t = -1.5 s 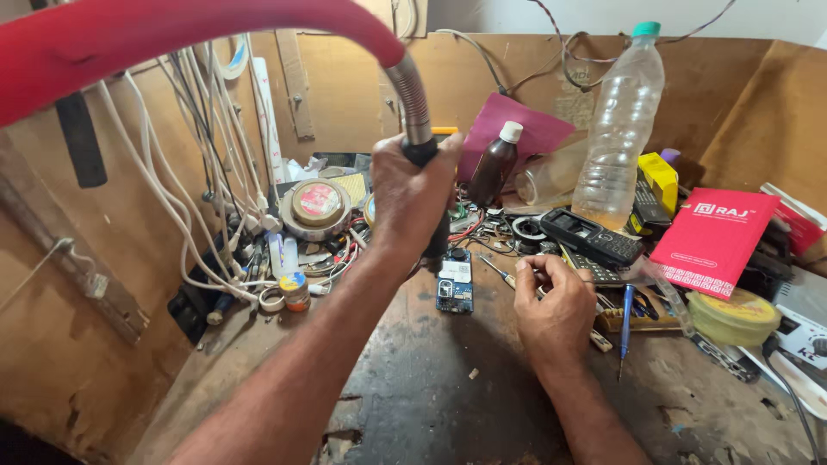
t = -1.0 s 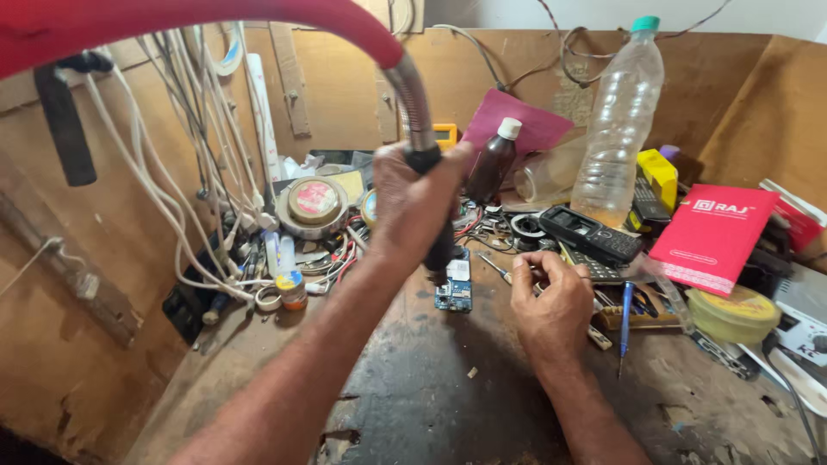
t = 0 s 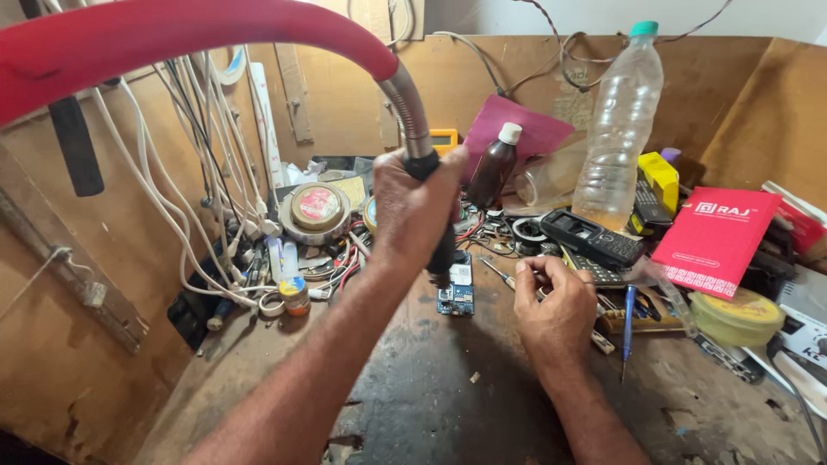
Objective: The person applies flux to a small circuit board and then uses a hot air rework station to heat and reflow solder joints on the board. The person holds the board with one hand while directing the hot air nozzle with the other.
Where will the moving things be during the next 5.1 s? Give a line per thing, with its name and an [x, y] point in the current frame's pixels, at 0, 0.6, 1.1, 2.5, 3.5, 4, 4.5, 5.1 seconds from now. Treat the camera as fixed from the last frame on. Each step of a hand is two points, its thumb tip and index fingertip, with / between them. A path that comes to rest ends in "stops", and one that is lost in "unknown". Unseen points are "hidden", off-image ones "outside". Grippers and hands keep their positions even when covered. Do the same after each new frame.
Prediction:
hot air gun with red hose: [429, 195] [426, 187] [432, 192] [397, 192] [395, 195] [403, 196] stops
small blue-handled screwdriver: [509, 282] [509, 282] [509, 282] [509, 282] [497, 306] [493, 301] [490, 305] [500, 295]
left hand: [467, 143]/[462, 179] [465, 139]/[460, 175] [467, 148]/[458, 180] [432, 137]/[425, 178] [426, 140]/[424, 181] [434, 142]/[432, 181] [439, 143]/[434, 182] [444, 147]/[440, 185]
right hand: [521, 265]/[527, 267] [521, 265]/[528, 266] [520, 266]/[526, 267] [529, 268]/[535, 269] [510, 314]/[510, 299] [506, 312]/[507, 299] [505, 314]/[504, 302] [516, 307]/[519, 294]

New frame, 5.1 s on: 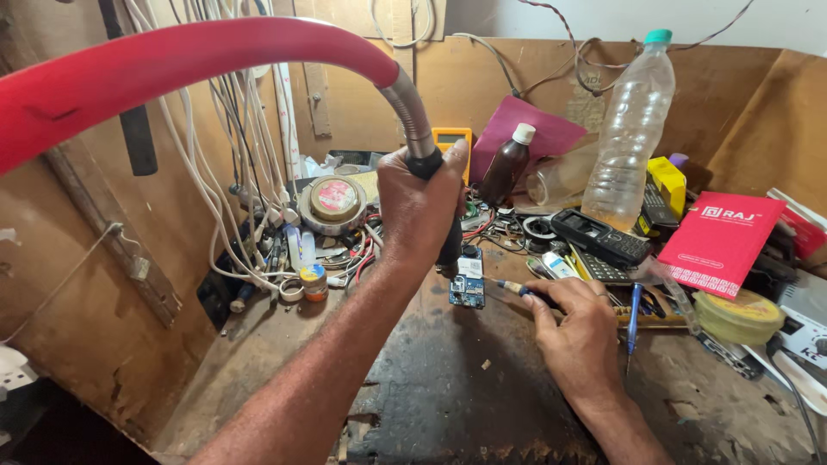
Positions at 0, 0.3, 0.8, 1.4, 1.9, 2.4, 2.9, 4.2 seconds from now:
hot air gun with red hose: [433, 192] [441, 193] [446, 189] [440, 190] [456, 188] [459, 181] [434, 176] [448, 194]
small blue-handled screwdriver: [516, 288] [536, 288] [537, 290] [533, 284] stops
left hand: [468, 145]/[462, 180] [476, 148]/[468, 178] [480, 146]/[472, 178] [475, 144]/[467, 178] [487, 145]/[483, 177] [488, 137]/[482, 172] [469, 134]/[466, 171] [483, 143]/[477, 177]
right hand: [530, 300]/[533, 288] [548, 296]/[555, 287] [545, 293]/[564, 280] [540, 291]/[557, 281] [542, 292]/[557, 280] [543, 292]/[558, 280] [543, 290]/[558, 281] [533, 279]/[545, 269]

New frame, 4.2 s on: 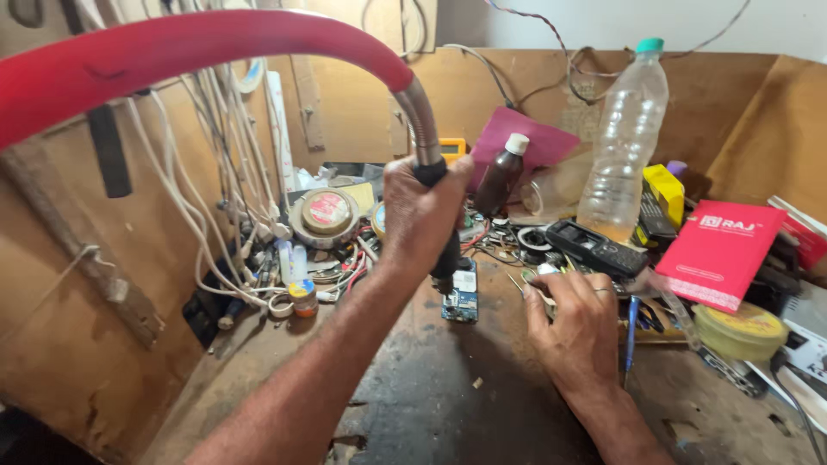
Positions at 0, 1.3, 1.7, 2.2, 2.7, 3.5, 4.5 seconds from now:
right hand: [525, 288]/[537, 278] [530, 277]/[536, 271] [534, 274]/[538, 271] [533, 276]/[539, 271] [536, 277]/[542, 272] [531, 280]/[537, 279] [513, 274]/[522, 268]

